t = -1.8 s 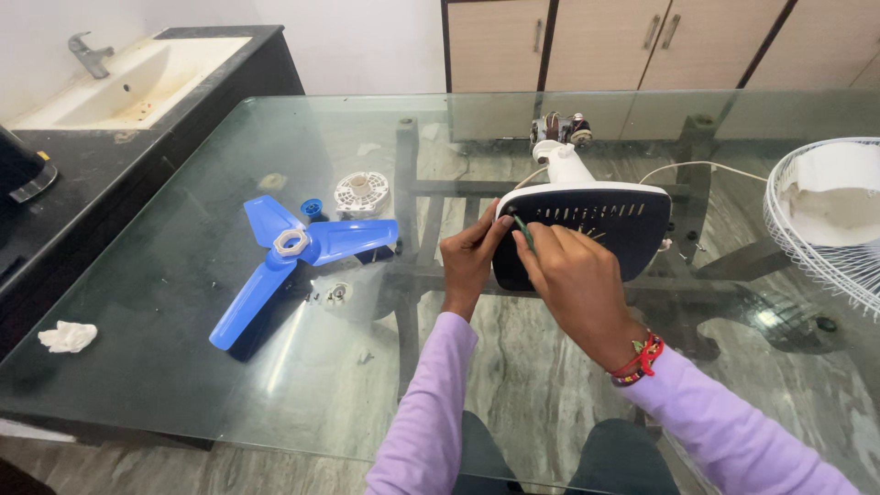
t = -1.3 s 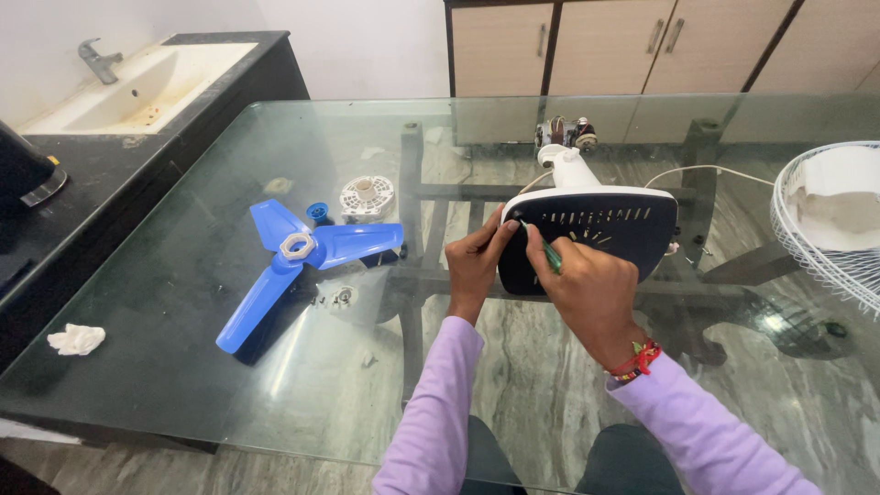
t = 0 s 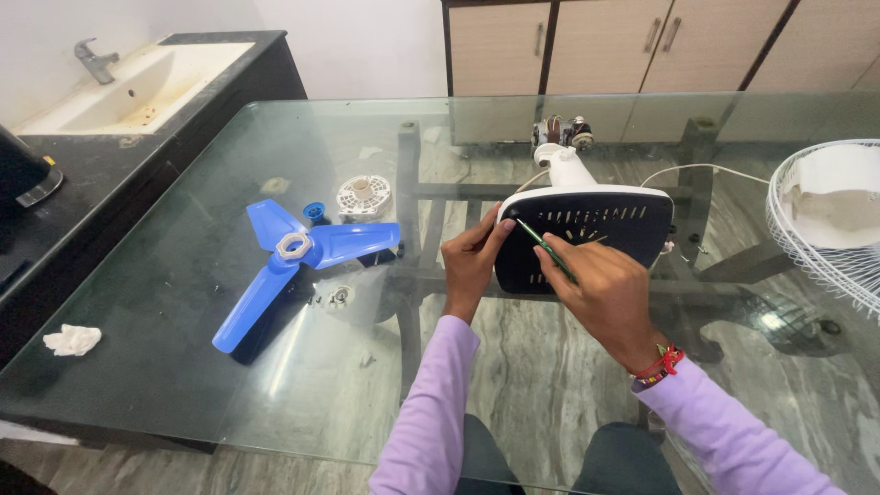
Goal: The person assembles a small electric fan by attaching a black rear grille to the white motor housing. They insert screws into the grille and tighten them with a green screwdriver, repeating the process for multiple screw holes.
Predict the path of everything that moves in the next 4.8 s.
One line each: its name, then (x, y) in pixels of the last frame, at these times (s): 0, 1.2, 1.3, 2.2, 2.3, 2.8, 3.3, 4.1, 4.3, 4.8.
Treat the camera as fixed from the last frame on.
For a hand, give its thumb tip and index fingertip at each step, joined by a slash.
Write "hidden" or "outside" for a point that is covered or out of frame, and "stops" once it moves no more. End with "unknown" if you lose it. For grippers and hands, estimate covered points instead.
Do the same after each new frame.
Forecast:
green screwdriver: (547, 249) (550, 247) (551, 248) (536, 247) (537, 248) (550, 250) (640, 267) (734, 299) (731, 296) hidden
white fan body with black vented plate: (583, 237) (581, 237) (580, 237) (582, 236) (585, 236) (585, 236) (571, 241) (566, 241) (564, 240) (576, 244)
left hand: (508, 222)/(497, 203) (504, 222)/(493, 203) (504, 222)/(493, 202) (506, 222)/(495, 204) (507, 224)/(496, 205) (508, 224)/(497, 204) (498, 221)/(486, 201) (492, 220)/(483, 201) (492, 220)/(483, 200) (470, 217)/(480, 210)
right hand: (539, 254)/(547, 237) (539, 248)/(549, 233) (539, 252)/(550, 235) (525, 250)/(543, 249) (523, 249)/(540, 250) (539, 249)/(546, 244) (635, 275)/(647, 260) (730, 306)/(748, 309) (731, 299)/(749, 303) (719, 246)/(733, 249)

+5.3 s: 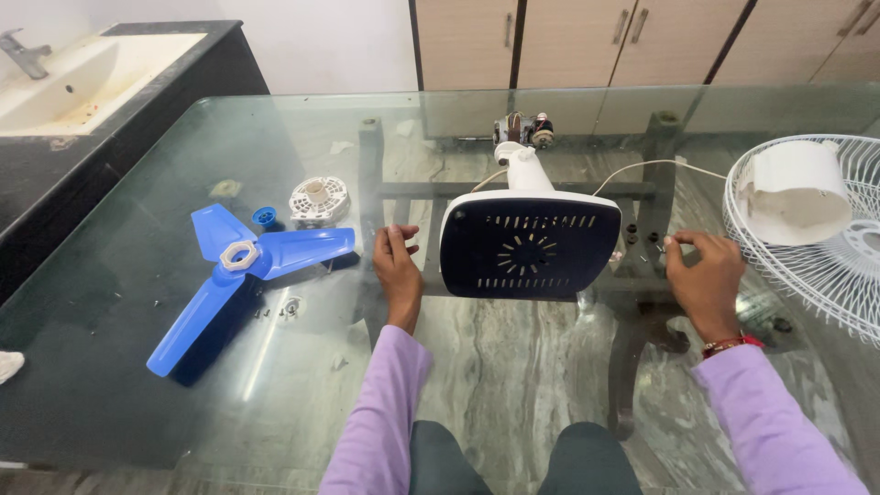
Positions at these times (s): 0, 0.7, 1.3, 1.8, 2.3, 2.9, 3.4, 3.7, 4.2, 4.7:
left hand: (392, 225)/(412, 229) (393, 232)/(416, 234) (457, 224)/(445, 196) (451, 215)/(449, 198) (449, 219)/(444, 199) (450, 222)/(446, 200) (441, 227)/(440, 205) (430, 235)/(432, 219) (627, 292)/(623, 259) (658, 254)/(654, 230)
right hand: (668, 241)/(675, 244) (678, 238)/(685, 243) (665, 241)/(673, 241) (667, 242)/(674, 239) (596, 279)/(613, 239) (584, 283)/(604, 225) (693, 242)/(705, 234) (691, 253)/(697, 245) (701, 252)/(708, 244) (711, 250)/(716, 247)

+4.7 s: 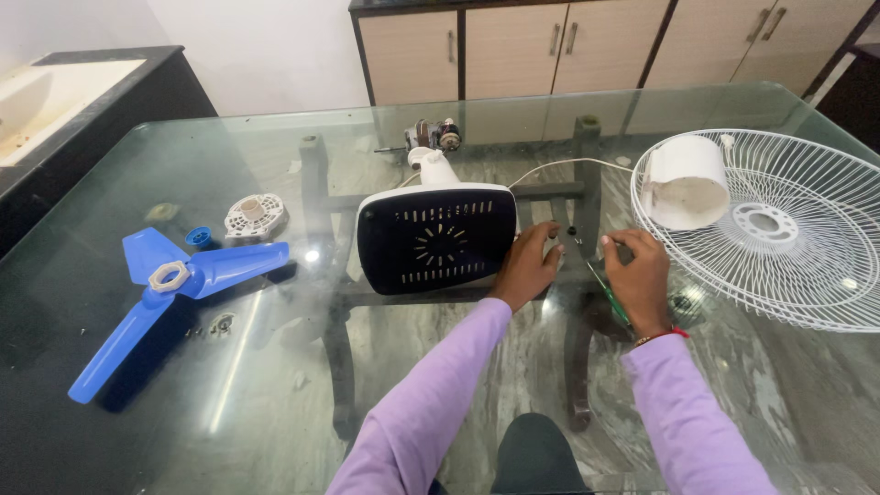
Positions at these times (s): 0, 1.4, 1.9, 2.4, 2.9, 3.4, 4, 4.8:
small black rubber foot: (553, 234) (556, 238) (461, 266) (432, 255) (436, 258) (438, 266) (446, 274) (468, 288)
left hand: (560, 248)/(556, 226) (562, 246)/(562, 238) (461, 274)/(461, 259) (427, 263)/(428, 251) (432, 265)/(432, 253) (434, 273)/(434, 259) (439, 277)/(444, 266) (461, 291)/(467, 277)
right hand: (606, 240)/(610, 238) (601, 241)/(605, 239) (574, 254)/(578, 244) (565, 264)/(571, 248) (558, 266)/(563, 257) (555, 264)/(556, 257) (490, 296)/(489, 286) (484, 306)/(485, 290)

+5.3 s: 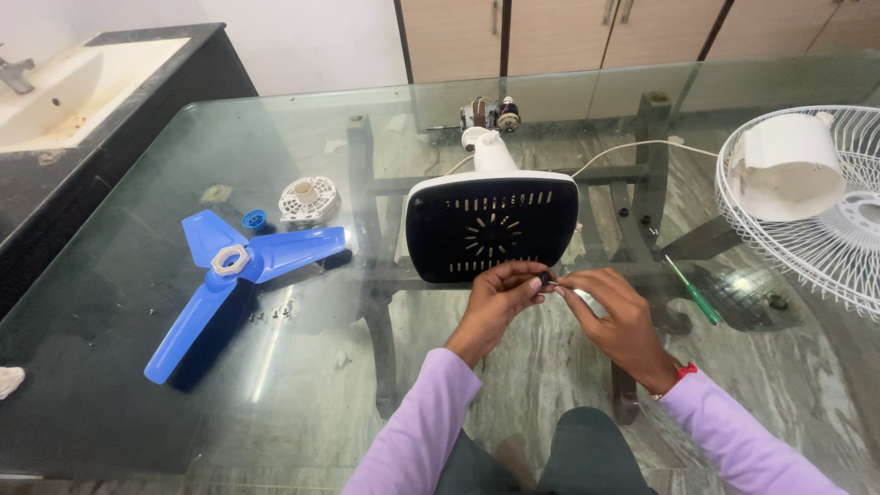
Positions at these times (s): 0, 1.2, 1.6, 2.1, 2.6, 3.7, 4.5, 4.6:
small black rubber foot: (545, 278) (546, 279) (545, 279) (549, 287) (548, 289) (629, 242) (589, 257) (590, 254)
small metal screw: (551, 282) (548, 282) (549, 284) (551, 287) (548, 289) (629, 241) (588, 256) (589, 253)
left hand: (537, 280)/(542, 266) (538, 281)/(546, 271) (534, 280)/(541, 271) (541, 283)/(549, 276) (541, 282)/(547, 283) (432, 234)/(448, 259) (545, 194)/(534, 171) (541, 191)/(532, 170)
right hand: (559, 296)/(561, 281) (556, 299)/(555, 281) (548, 306)/(549, 281) (553, 299)/(548, 276) (555, 300)/(552, 280) (636, 246)/(637, 238) (596, 269)/(597, 250) (598, 265)/(599, 246)

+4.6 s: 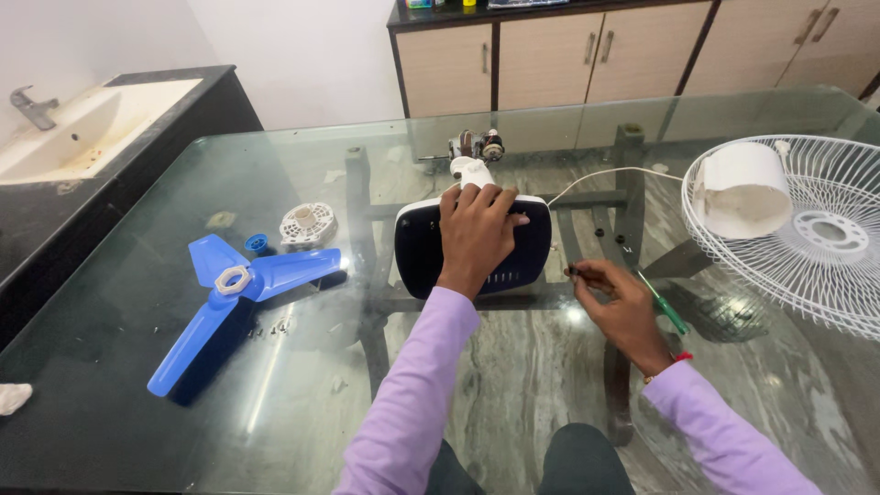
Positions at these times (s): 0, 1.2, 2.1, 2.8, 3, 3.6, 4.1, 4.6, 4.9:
small black rubber foot: (569, 271) (549, 209) (546, 212) (542, 206) stops
small metal screw: (568, 269) (548, 208) (545, 211) (542, 207) stops
right hand: (576, 281)/(577, 263) (555, 219)/(548, 205) (551, 222)/(547, 206) (547, 214)/(558, 200) (551, 215)/(555, 207) (550, 211)/(555, 203) (629, 249)/(631, 240) (650, 334)/(679, 294) (655, 317)/(668, 306)

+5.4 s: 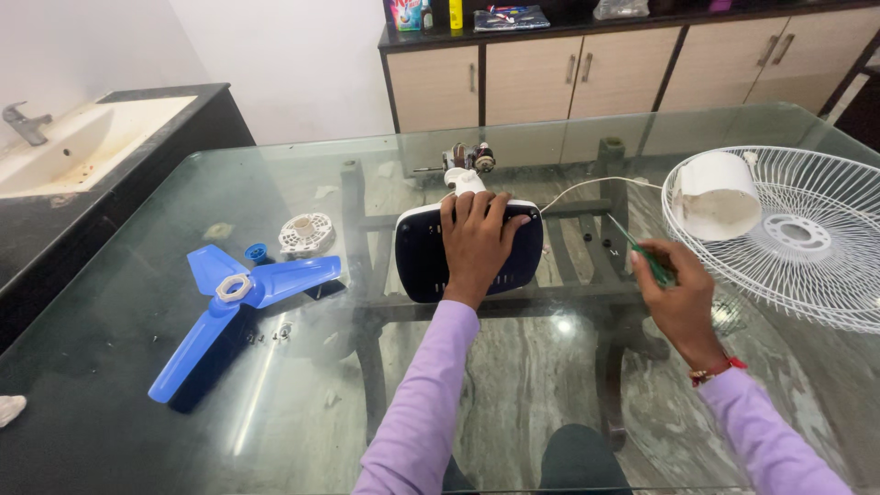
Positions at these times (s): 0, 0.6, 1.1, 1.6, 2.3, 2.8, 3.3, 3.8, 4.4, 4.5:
green screwdriver: (641, 252) (572, 230) (575, 231) (571, 237) (565, 234) (554, 235) (559, 246) (572, 238) (559, 237) (558, 236)
right hand: (634, 258)/(643, 242) (572, 240)/(582, 225) (581, 246)/(583, 229) (571, 248)/(574, 234) (562, 250)/(569, 232) (558, 253)/(569, 234) (575, 245)/(549, 259) (571, 250)/(576, 228) (562, 252)/(561, 227) (561, 251)/(560, 226)

